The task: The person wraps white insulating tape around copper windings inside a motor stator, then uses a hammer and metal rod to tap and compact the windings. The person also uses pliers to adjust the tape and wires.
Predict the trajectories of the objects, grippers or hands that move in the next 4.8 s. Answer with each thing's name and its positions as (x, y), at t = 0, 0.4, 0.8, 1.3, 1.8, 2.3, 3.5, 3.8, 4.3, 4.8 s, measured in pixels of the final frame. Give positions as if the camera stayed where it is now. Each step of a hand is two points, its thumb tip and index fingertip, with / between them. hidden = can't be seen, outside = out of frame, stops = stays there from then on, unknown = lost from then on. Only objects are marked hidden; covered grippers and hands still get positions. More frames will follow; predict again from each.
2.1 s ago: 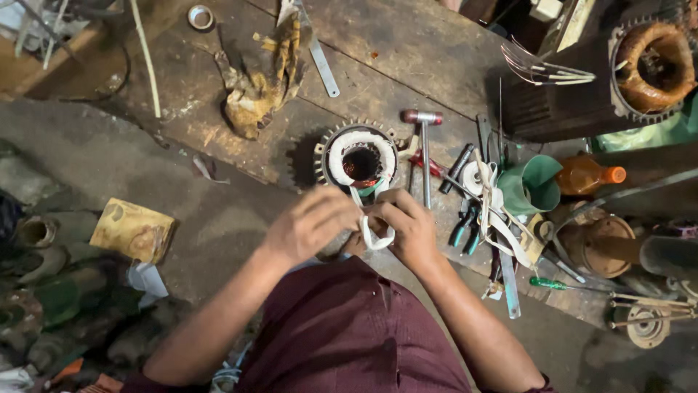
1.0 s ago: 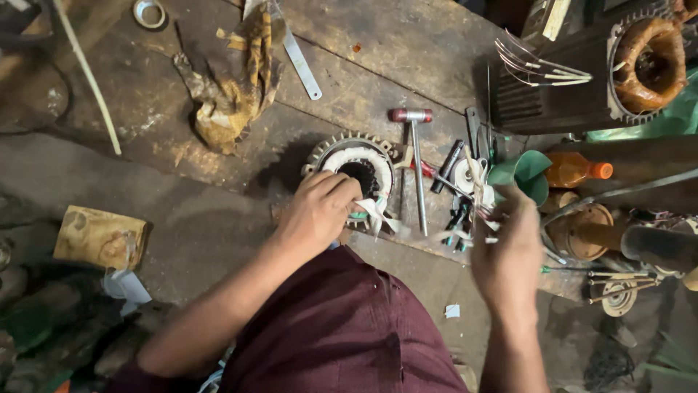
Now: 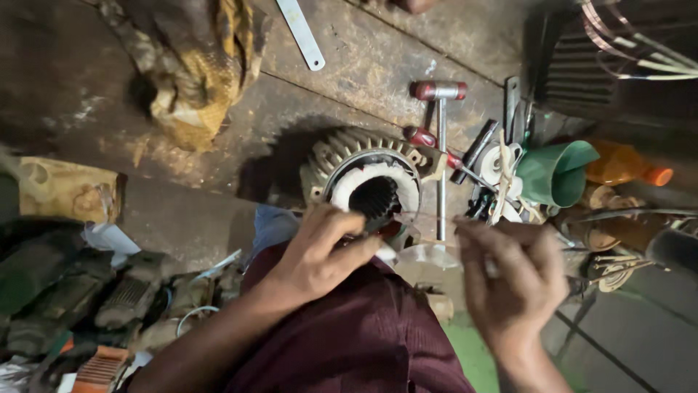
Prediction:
strip of white insulating tape: (420, 254) (397, 257) (401, 253) (386, 249) (419, 200) (384, 286) (301, 314) (336, 388) (392, 331) (394, 287)
left hand: (366, 252)/(371, 244) (372, 256)/(366, 267) (372, 251)/(369, 261) (367, 243)/(372, 238) (364, 226)/(374, 220) (400, 216)/(384, 201) (367, 222)/(358, 212) (371, 239)/(378, 206) (367, 309)/(385, 297) (377, 290)/(389, 286)
right hand: (456, 232)/(462, 223) (428, 227)/(421, 207) (408, 203)/(393, 189) (384, 205)/(380, 193) (379, 273)/(401, 249) (398, 324)/(405, 314) (311, 332)/(316, 325) outside/(340, 388) (389, 339)/(405, 326) (392, 266)/(391, 258)

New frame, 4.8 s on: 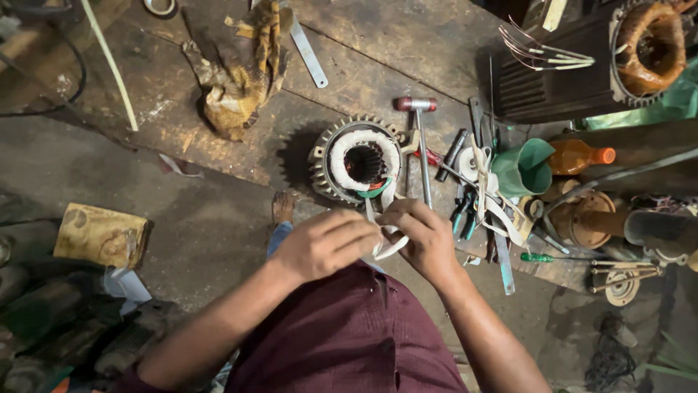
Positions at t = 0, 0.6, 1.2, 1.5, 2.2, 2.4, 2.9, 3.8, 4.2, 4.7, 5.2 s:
strip of white insulating tape: (386, 242) (382, 235) (386, 183) (424, 201) (389, 194) (387, 205) (388, 208) (383, 182) (394, 172) (398, 242) (384, 220)
left hand: (372, 243)/(381, 236) (355, 219)/(367, 205) (356, 189)/(365, 181) (357, 191)/(366, 187) (368, 206)/(371, 194) (372, 204)/(368, 208) (374, 207)/(369, 208) (378, 186)/(362, 175) (369, 184)/(360, 169) (375, 183)/(363, 162) (358, 194)/(360, 186)
right hand: (385, 231)/(382, 216) (382, 219)/(377, 208) (408, 199)/(410, 172) (494, 172)/(480, 169) (396, 172)/(392, 156) (419, 179)/(399, 164) (416, 190)/(384, 175) (395, 170)/(375, 149) (387, 212)/(391, 209) (425, 256)/(423, 242) (384, 252)/(391, 250)

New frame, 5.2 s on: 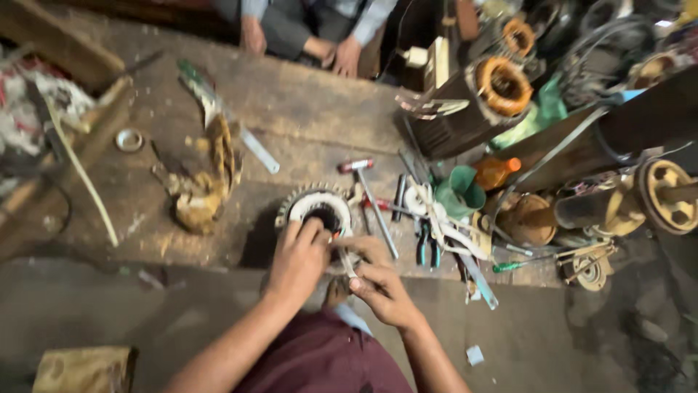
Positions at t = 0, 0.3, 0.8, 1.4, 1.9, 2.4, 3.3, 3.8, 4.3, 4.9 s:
strip of white insulating tape: (347, 262) (352, 259) (348, 309) (334, 262) (333, 268) (330, 273) (304, 257) (326, 258) (331, 268) (339, 279)
red-tipped hammer with metal handle: (364, 188) (364, 188) (364, 188) (397, 228) (378, 246) (358, 232) (400, 196) (394, 198) stops
left hand: (325, 249)/(325, 242) (333, 249)/(327, 235) (298, 254)/(318, 265) (295, 255)/(319, 277) (308, 255)/(326, 273) (307, 261)/(320, 287) (285, 237)/(297, 261) (332, 289)/(334, 289) (319, 272)/(317, 258) (315, 267)/(322, 253)
right hand: (353, 289)/(362, 287) (353, 299)/(359, 301) (398, 262)/(384, 240) (426, 256)/(415, 229) (427, 265)/(396, 253) (398, 245)/(385, 237) (428, 224)/(417, 206) (335, 266)/(329, 274) (341, 300)/(347, 295) (336, 269)/(333, 257)

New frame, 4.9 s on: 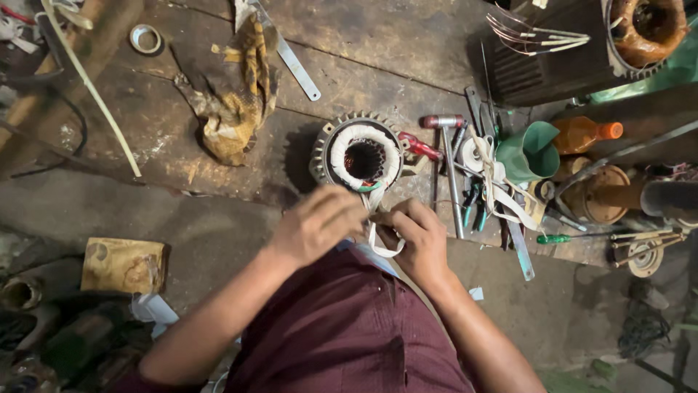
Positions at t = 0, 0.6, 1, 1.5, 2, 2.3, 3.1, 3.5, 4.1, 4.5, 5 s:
strip of white insulating tape: (380, 242) (397, 209) (388, 184) (402, 211) (429, 195) (448, 196) (393, 201) (387, 208) stops
left hand: (355, 227)/(366, 214) (357, 201)/(359, 189) (367, 190)/(368, 169) (361, 178)/(362, 177) (359, 182)/(360, 180) (366, 186)/(362, 184) (356, 197)/(372, 180) (373, 206)/(366, 216) stops
right hand: (375, 228)/(376, 216) (390, 199)/(397, 195) (388, 182)/(397, 171) (433, 266)/(444, 221) (488, 199)/(498, 191) (534, 203)/(533, 194) (391, 189)/(391, 175) (408, 182)/(398, 165) (398, 194)/(379, 174) (396, 190)/(378, 171) (401, 181)/(376, 172)

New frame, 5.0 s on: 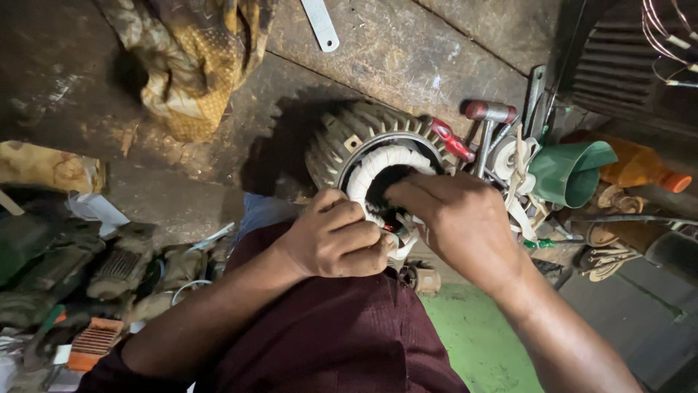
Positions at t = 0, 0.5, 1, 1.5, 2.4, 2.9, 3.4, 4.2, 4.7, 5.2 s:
finned motor stator with taped windings: (380, 172) (381, 175) (380, 172) (380, 174) (378, 175) (377, 171) (378, 180) (385, 187) (384, 184) (381, 182)
strip of white insulating tape: (404, 246) (400, 247) (401, 248) (402, 248) (403, 245) (390, 228) (389, 216) (430, 178) (422, 213) (411, 275)
left hand: (389, 237)/(377, 251) (390, 239)/(379, 252) (392, 241)/(381, 253) (393, 238)/(379, 251) (383, 242)/(385, 241) (379, 218)/(376, 220) (381, 212)/(381, 208) (409, 198)/(403, 177) (406, 192)/(406, 178) (400, 202)/(404, 181)
right hand: (425, 210)/(397, 194) (417, 208)/(393, 191) (417, 219)/(393, 193) (420, 211)/(394, 192) (412, 209)/(391, 183) (394, 193)/(387, 186) (393, 180)/(388, 174) (387, 214)/(401, 211) (401, 287)/(408, 278) (460, 342)/(449, 329)

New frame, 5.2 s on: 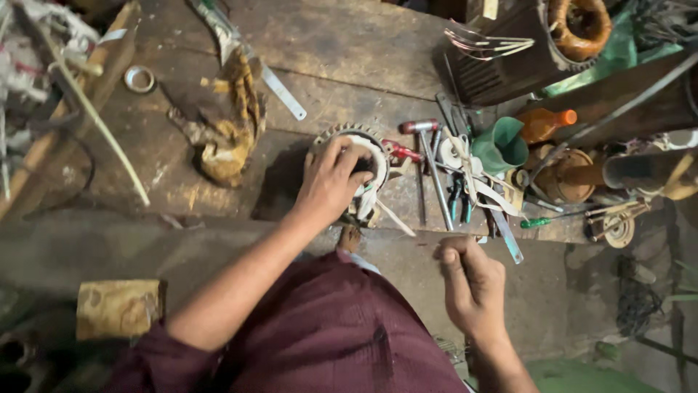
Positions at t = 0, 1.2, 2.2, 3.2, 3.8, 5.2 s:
strip of white insulating tape: (387, 213) (377, 205) (372, 193) (353, 210) (346, 220) (351, 210)
red-tipped hammer with metal handle: (426, 151) (426, 151) (426, 139) (415, 134) (430, 133) (435, 143)
left hand: (368, 179)/(364, 162) (373, 222)/(378, 206) (395, 214)/(394, 204) (334, 224)/(332, 215) (335, 208)/(335, 215) (335, 220)/(335, 234)
right hand: (441, 247)/(435, 250) (391, 237)/(396, 230) (426, 183)/(438, 142) (452, 183)/(436, 151) (456, 199)/(441, 172) (450, 187)/(450, 165)

